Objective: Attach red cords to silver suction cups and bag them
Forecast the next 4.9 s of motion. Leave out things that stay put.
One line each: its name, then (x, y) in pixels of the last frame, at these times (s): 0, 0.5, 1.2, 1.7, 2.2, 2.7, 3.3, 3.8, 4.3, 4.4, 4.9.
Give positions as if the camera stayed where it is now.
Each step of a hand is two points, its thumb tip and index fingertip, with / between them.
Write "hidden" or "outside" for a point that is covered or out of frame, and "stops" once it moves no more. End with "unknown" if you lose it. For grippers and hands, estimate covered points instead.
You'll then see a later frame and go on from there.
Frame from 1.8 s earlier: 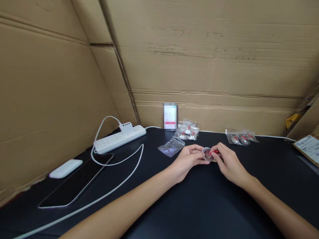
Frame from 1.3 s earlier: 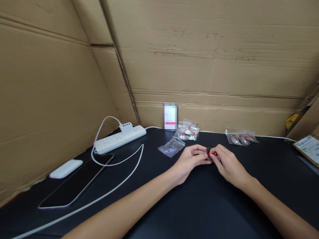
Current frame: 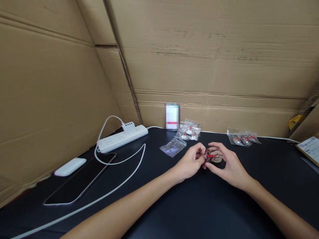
silver suction cup: (208, 155) (210, 156) (205, 154) (198, 153) stops
silver suction cup: (217, 159) (217, 159) (217, 159) (217, 159) (217, 159) (213, 159) (205, 153) (206, 152) (206, 152) (207, 153) (208, 154)
red cord: (210, 156) (206, 154) (205, 154) (195, 153) hidden hidden hidden hidden hidden hidden hidden
red cord: hidden (227, 163) (227, 163) hidden hidden hidden (220, 155) (215, 157) (212, 151) (211, 153) (215, 153)
left hand: (211, 158)/(205, 155) (205, 153)/(201, 152) (208, 154)/(208, 160) (199, 153)/(201, 151) (199, 151)/(199, 147) (210, 158)/(209, 152) (202, 151)/(203, 155) (203, 152)/(205, 155) (204, 152)/(206, 156) (204, 152)/(205, 156) (208, 157)/(208, 158)
right hand: (209, 164)/(207, 146) (211, 162)/(208, 148) (215, 156)/(210, 147) (225, 165)/(230, 167) (221, 153)/(216, 149) (215, 155)/(215, 158) (217, 149)/(221, 151) (215, 152)/(213, 152) (212, 153)/(212, 151) (211, 154)/(211, 154) (213, 154)/(211, 156)

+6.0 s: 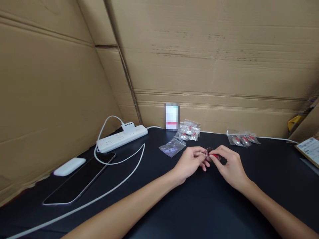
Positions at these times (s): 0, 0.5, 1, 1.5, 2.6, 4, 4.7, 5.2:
silver suction cup: (209, 154) (209, 156) (211, 156) (209, 155) (202, 153) (208, 152) stops
red cord: (215, 156) (213, 156) (212, 157) (208, 155) (203, 152) (205, 156) (204, 154) (208, 150)
left hand: (209, 154)/(212, 157) (212, 157)/(210, 157) (214, 156)/(209, 160) (206, 152)/(207, 154) (206, 150)/(203, 151) (210, 148)/(210, 149) (207, 146)/(208, 148) (208, 147)/(206, 147)
right hand: (212, 155)/(209, 158) (213, 156)/(208, 157) (209, 158)/(211, 149) (213, 155)/(207, 150) (214, 150)/(210, 145) (212, 153)/(210, 151) (208, 156)/(208, 145) (208, 157)/(212, 147)

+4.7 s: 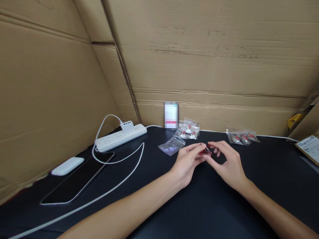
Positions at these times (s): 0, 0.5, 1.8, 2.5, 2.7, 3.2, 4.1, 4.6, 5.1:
silver suction cup: (207, 151) (209, 149) (206, 149) (208, 146) (210, 146) (201, 155) (209, 147) (207, 153) (206, 159)
red cord: (203, 153) (208, 149) (206, 151) (210, 149) (211, 149) (203, 158) (211, 150) (209, 155) (208, 161)
clear zip bag: (171, 146) (171, 146) (171, 146) (171, 146) (180, 145) (188, 146) (201, 146) (208, 152) (208, 158)
left hand: (206, 145)/(208, 147) (207, 145)/(206, 146) (203, 146)/(202, 145) (196, 138)/(198, 139) (183, 134)/(183, 135) (183, 144)/(186, 144) (200, 139)/(200, 142) (208, 149)/(211, 147) (212, 153)/(216, 150)
right hand: (207, 155)/(207, 144) (207, 156)/(212, 145) (211, 154)/(209, 153) (213, 151)/(213, 152) (213, 149)/(214, 152) (206, 158)/(205, 161) (213, 150)/(213, 152) (212, 155)/(213, 158) (211, 158)/(208, 162)

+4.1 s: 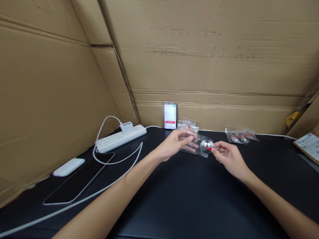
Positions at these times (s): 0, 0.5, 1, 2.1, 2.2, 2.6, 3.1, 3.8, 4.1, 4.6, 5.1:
silver suction cup: (207, 146) (205, 152) (204, 158) (209, 157) (208, 159) (207, 159) (207, 152) (208, 158) (209, 161) (207, 163) (206, 154)
red cord: (209, 149) (207, 154) (206, 160) (213, 158) (212, 159) (211, 160) (210, 155) (210, 158) (212, 161) (211, 164) (208, 156)
clear zip bag: (197, 145) (205, 151) (205, 156) (207, 152) (206, 154) (206, 157) (206, 151) (207, 156) (207, 160) (205, 162) (204, 156)
left hand: (198, 138)/(198, 141) (206, 148)/(209, 146) (210, 152)/(214, 149) (206, 146)/(210, 147) (206, 146)/(209, 143) (203, 144)/(206, 142) (203, 147)/(206, 147) (207, 152)/(208, 154) (205, 151)/(206, 156) (202, 151)/(202, 157) (205, 158)/(206, 147)
right hand: (211, 149)/(212, 151) (210, 154)/(212, 157) (209, 157)/(206, 161) (216, 145)/(214, 146) (215, 146)/(213, 141) (217, 147)/(212, 145) (217, 146)/(211, 147) (210, 153)/(209, 156) (210, 152)/(209, 153) (211, 151)/(210, 152) (212, 149)/(211, 149)

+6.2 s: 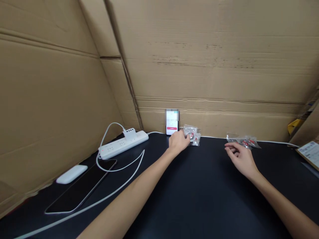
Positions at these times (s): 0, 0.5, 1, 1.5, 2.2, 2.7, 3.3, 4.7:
clear zip bag: (234, 139) (235, 141) (235, 143) (213, 149) (211, 154) (206, 150) (207, 154) (204, 145)
silver suction cup: hidden hidden hidden hidden (207, 157) (201, 150) (206, 156) (216, 151)
red cord: hidden hidden hidden hidden (210, 160) (204, 152) (208, 159) (220, 155)
left hand: (187, 135)/(184, 137) (186, 139)/(182, 139) (192, 145)/(190, 145) (212, 151)/(215, 158) (212, 161)/(209, 154) (205, 145)/(201, 149) (205, 148)/(200, 156) (208, 155)/(207, 151)
right hand: (226, 147)/(225, 147) (236, 146)/(236, 142) (235, 149)/(235, 145) (221, 154)/(217, 153) (216, 153)/(215, 150) (216, 154)/(212, 150) (212, 159)/(210, 158) (220, 149)/(221, 151)

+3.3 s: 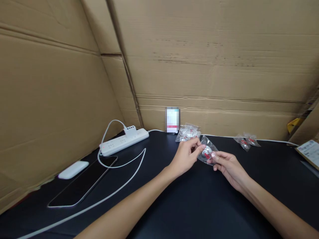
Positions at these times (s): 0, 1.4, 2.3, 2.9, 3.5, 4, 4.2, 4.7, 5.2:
clear zip bag: (207, 151) (204, 143) (206, 143) stops
silver suction cup: (206, 153) (216, 148) (217, 163) (217, 162) (215, 162) (215, 162) (213, 160) stops
red cord: (208, 156) (220, 152) (217, 164) (217, 163) (215, 164) (216, 163) (215, 160) (219, 157) (211, 176)
red cord: hidden hidden (205, 166) (204, 166) (204, 166) (203, 166) (203, 165) (209, 161) (207, 177)
left hand: (205, 145)/(201, 152) (208, 152)/(207, 148) (206, 166)/(210, 164) (205, 164)/(205, 168) (208, 161)/(202, 168) (203, 163)/(206, 170) (202, 163)/(206, 168) (207, 161)/(213, 164) (206, 158)/(208, 156)
right hand: (212, 155)/(210, 155) (220, 146)/(221, 148) (216, 158)/(213, 159) (219, 162)/(219, 166) (219, 162)/(216, 166) (220, 160)/(214, 166) (220, 158)/(213, 164) (219, 158)/(214, 160) (216, 169)/(215, 172)

